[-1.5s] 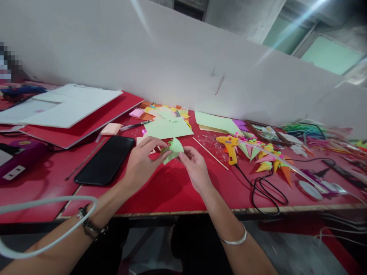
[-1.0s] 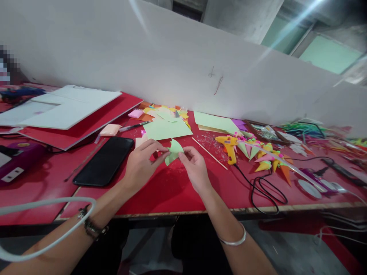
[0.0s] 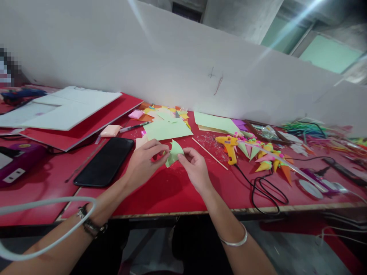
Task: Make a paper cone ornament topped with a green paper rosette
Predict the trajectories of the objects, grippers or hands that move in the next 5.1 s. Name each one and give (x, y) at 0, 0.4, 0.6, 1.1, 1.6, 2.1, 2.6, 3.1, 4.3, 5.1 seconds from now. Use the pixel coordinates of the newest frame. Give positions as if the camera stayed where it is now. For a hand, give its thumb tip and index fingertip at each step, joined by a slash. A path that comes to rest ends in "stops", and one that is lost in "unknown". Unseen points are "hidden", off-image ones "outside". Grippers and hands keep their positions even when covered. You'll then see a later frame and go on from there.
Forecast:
green paper rosette: (174, 152) (174, 151) (169, 156) (156, 161) (155, 159) (167, 160) (164, 163) (183, 158) (174, 162) (173, 159)
left hand: (167, 154)/(168, 154) (166, 153)/(166, 155) (164, 150)/(164, 147) (157, 142)/(157, 137) (162, 156)/(156, 146) (165, 159)/(171, 153) (146, 147)/(149, 143) (168, 154)/(170, 138) (184, 167)/(183, 154) (184, 164)/(181, 150)
right hand: (179, 155)/(179, 153) (180, 154)/(180, 147) (181, 154)/(179, 149) (179, 154)/(179, 156) (179, 156)/(178, 155) (177, 161)/(173, 156) (171, 167)/(169, 160) (191, 156)/(188, 156) (186, 158)/(184, 157) (184, 161)/(181, 162)

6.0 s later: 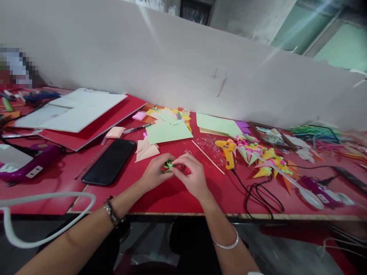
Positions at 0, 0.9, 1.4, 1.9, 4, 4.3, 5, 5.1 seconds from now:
green paper rosette: (169, 165) (168, 165) (170, 167) (167, 164) (191, 156) stops
yellow hot glue gun: (228, 150) (228, 150) (228, 150) (228, 150) (228, 150) (228, 150) (234, 146) (239, 144)
left hand: (177, 169)/(174, 167) (175, 167)/(173, 165) (175, 171)/(178, 164) (174, 166)/(173, 161) (150, 156)/(151, 153) unknown
right hand: (173, 168)/(172, 166) (175, 165)/(171, 163) (175, 164)/(171, 165) (169, 171)/(169, 158) unknown

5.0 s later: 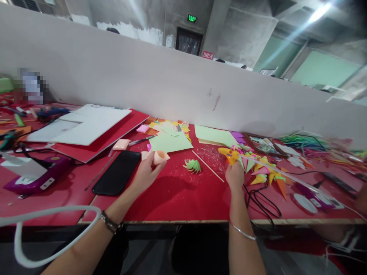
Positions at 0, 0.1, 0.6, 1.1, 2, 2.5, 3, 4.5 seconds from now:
peach paper cone: (160, 157) (157, 156) (158, 161) (160, 166) stops
yellow hot glue gun: (231, 155) (235, 153) (199, 164) (192, 167) stops
left hand: (165, 161)/(160, 162) (163, 161)/(160, 161) (161, 161)/(158, 157) (163, 164)/(161, 158) (162, 163)/(161, 157) (160, 162)/(161, 156) (158, 161)/(160, 159) (159, 167)/(160, 160)
right hand: (231, 164)/(232, 160) (233, 162)/(235, 158) (190, 175)/(201, 178) (190, 178)/(194, 173) (200, 178)/(199, 169) (193, 177)/(197, 169) (199, 177)/(199, 166) (199, 177)/(199, 166)

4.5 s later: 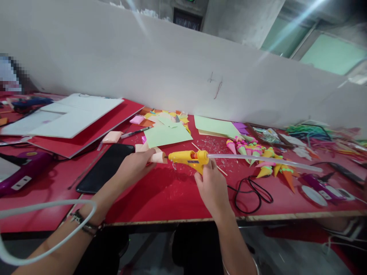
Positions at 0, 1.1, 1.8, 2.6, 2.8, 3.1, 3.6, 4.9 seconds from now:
yellow hot glue gun: (191, 159) (189, 161) (193, 158) (192, 160) (193, 160) (193, 160) (193, 158) (229, 154)
right hand: (199, 171)/(199, 159) (196, 173)/(197, 160) (198, 170)/(197, 162) (191, 175)/(195, 165) (194, 175)/(196, 166) (197, 173)/(198, 166) (199, 170)/(200, 161) (228, 164)/(228, 162)

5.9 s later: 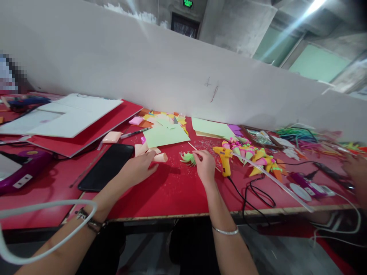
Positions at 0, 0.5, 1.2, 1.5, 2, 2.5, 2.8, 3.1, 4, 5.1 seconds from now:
green paper rosette: (189, 158) (190, 159) (177, 162) (172, 169) (167, 176) (167, 171) (166, 172) (168, 175) (171, 177) (178, 168)
peach paper cone: (160, 158) (163, 162) (155, 167) stops
left hand: (156, 164)/(158, 156) (159, 168)/(160, 161) (175, 178)/(174, 148) (175, 175)/(177, 155) (172, 179)/(175, 174) (169, 175)/(173, 168) (167, 176)/(172, 167) (170, 180)/(172, 170) (170, 181)/(175, 179) (174, 165)/(179, 170)
right hand: (196, 153)/(192, 152) (197, 154)/(194, 155) (191, 159)/(188, 158) (184, 164)/(180, 164) (176, 172)/(172, 174) (167, 182)/(174, 160) (163, 182)/(166, 163) (164, 183)/(164, 165) (169, 179)/(165, 170) (174, 175)/(176, 159)

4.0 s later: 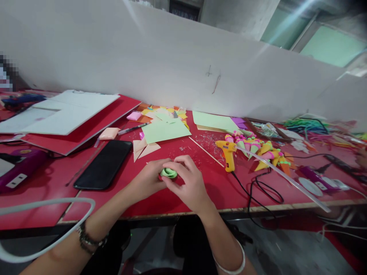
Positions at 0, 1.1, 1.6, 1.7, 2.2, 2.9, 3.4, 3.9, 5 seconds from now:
green paper rosette: (169, 173) (176, 164) (175, 169) (175, 169) (175, 169) (175, 172) (173, 172) (182, 166) (181, 167)
left hand: (169, 178)/(174, 176) (172, 161)/(178, 166) (170, 162)/(173, 172) (170, 162)/(175, 170) (171, 159)/(175, 166) (173, 161)/(178, 165) (172, 160)/(176, 163) (175, 165)/(176, 163) (174, 165)/(176, 155)
right hand: (167, 177)/(162, 167) (172, 172)/(174, 154) (169, 177)/(166, 157) (170, 176)/(166, 157) (169, 177)/(168, 159) (171, 176)/(167, 166) (171, 177)/(165, 170) (176, 169)/(173, 164) (176, 170)/(173, 163)

